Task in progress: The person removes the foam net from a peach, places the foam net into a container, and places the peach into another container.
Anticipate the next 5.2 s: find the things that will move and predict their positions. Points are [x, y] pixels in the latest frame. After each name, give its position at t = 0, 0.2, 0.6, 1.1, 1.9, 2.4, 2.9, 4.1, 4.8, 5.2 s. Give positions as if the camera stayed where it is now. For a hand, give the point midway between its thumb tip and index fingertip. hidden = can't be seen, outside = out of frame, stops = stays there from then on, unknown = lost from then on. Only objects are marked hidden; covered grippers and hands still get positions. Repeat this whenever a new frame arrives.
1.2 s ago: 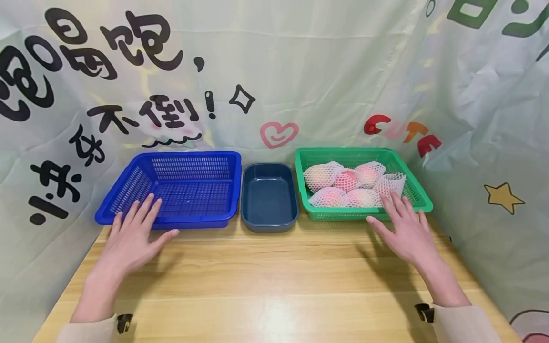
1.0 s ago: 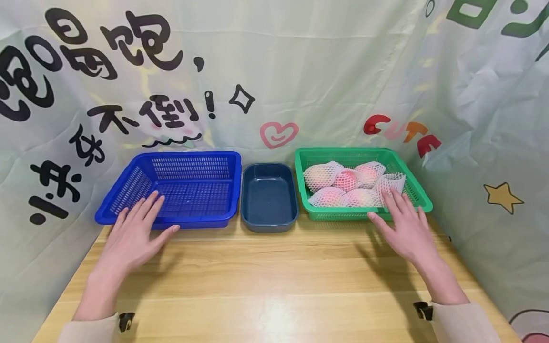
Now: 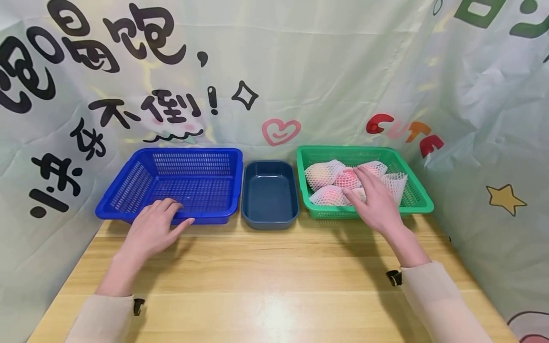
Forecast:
pink and yellow peach: [331, 196] [331, 196] [331, 196] [331, 196] [325, 196] [327, 194] [333, 189] [302, 209] [267, 244] [259, 255]
white foam net: [328, 196] [328, 196] [328, 196] [328, 196] [322, 197] [324, 195] [329, 191] [295, 213] [261, 249] [254, 262]
right hand: [354, 179] [346, 179] [338, 180] [327, 191] [322, 199] [324, 198] [328, 191] [295, 211] [259, 249] [252, 261]

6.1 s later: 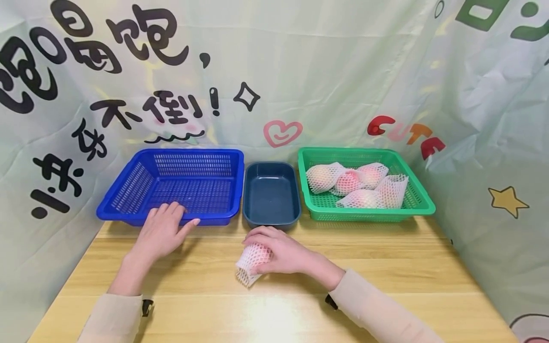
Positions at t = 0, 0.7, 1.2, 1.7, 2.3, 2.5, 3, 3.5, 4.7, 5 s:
left hand: [194, 219] [194, 220] [194, 220] [193, 220] [194, 220] [194, 220] [194, 219] [196, 217] [254, 232] [271, 246]
right hand: [252, 260] [269, 237] [303, 218] [338, 210] [359, 208] [358, 210] stops

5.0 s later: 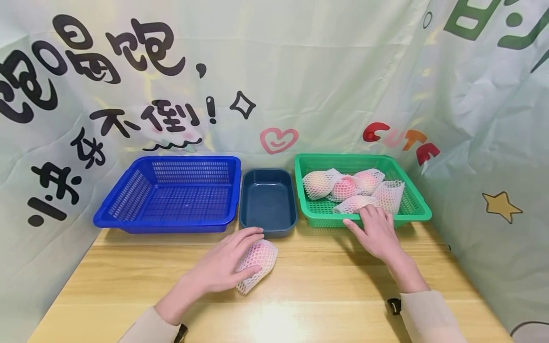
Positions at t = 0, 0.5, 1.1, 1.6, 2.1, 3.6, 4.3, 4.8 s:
pink and yellow peach: [261, 256] [260, 258] [260, 259] [261, 253] [259, 236] [267, 217] [272, 213] [289, 198]
white foam net: [257, 263] [259, 262] [260, 262] [261, 256] [260, 237] [267, 216] [273, 213] [285, 201]
left hand: [266, 252] [272, 261] [270, 263] [272, 255] [269, 238] [277, 222] [281, 220] [265, 207]
right hand: [356, 218] [355, 218] [356, 218] [354, 217] [350, 203] [277, 210] [282, 205] [301, 197]

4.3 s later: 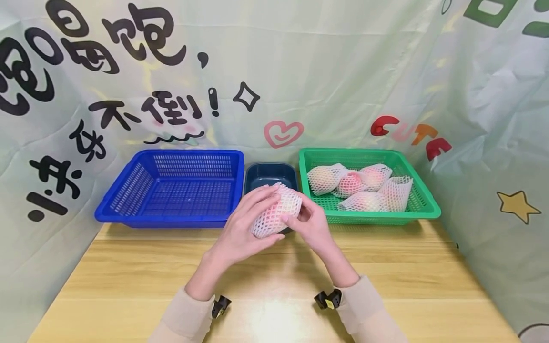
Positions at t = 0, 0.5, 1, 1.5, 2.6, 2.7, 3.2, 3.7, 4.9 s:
pink and yellow peach: [276, 211] [293, 195] [301, 191] [298, 193] [280, 203] [278, 203] [273, 207] [273, 206] [268, 205]
white foam net: [277, 211] [290, 198] [298, 194] [293, 196] [278, 204] [277, 205] [273, 208] [273, 207] [276, 203]
left hand: [286, 218] [269, 206] [278, 217] [276, 211] [272, 213] [273, 214] [271, 216] stops
right hand: [287, 203] [307, 194] [315, 189] [312, 192] [291, 201] [290, 202] [285, 205] [288, 203] [297, 200]

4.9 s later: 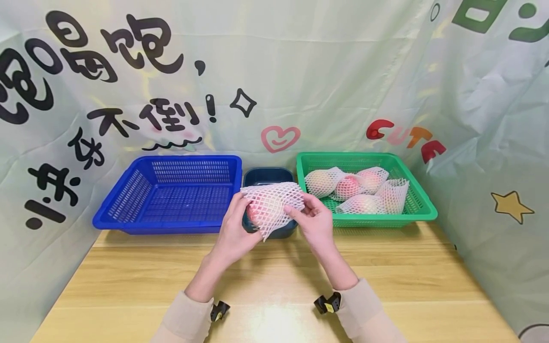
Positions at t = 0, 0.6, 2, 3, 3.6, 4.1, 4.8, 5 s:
pink and yellow peach: [265, 209] [261, 207] [241, 196] [210, 193] [216, 201] [216, 206] stops
white foam net: [274, 207] [276, 206] [286, 201] [274, 200] [264, 206] stops
left hand: [267, 216] [263, 212] [247, 197] [216, 193] [222, 201] [220, 205] stops
right hand: [294, 203] [298, 205] [308, 199] [290, 190] [273, 192] [274, 187] [272, 203] [272, 200]

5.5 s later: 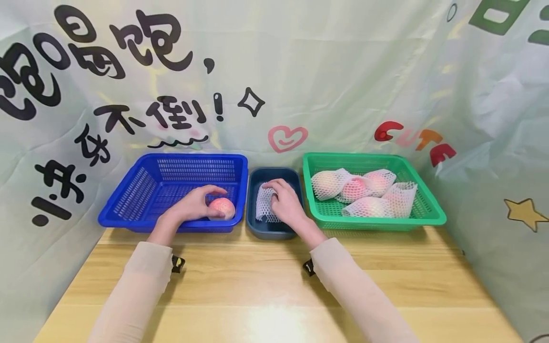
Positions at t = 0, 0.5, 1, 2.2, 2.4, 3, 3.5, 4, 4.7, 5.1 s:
peach wrapped in white foam net: [369, 208] [369, 208] [369, 208] [363, 208] [363, 208] [362, 208] [361, 206] [363, 201] [354, 193] [330, 210]
left hand: [228, 204] [219, 190] [218, 212] [226, 225] stops
right hand: [273, 191] [292, 182] [340, 181] [365, 204] [365, 207] [364, 208] [365, 205] [370, 195] [361, 189] [335, 205]

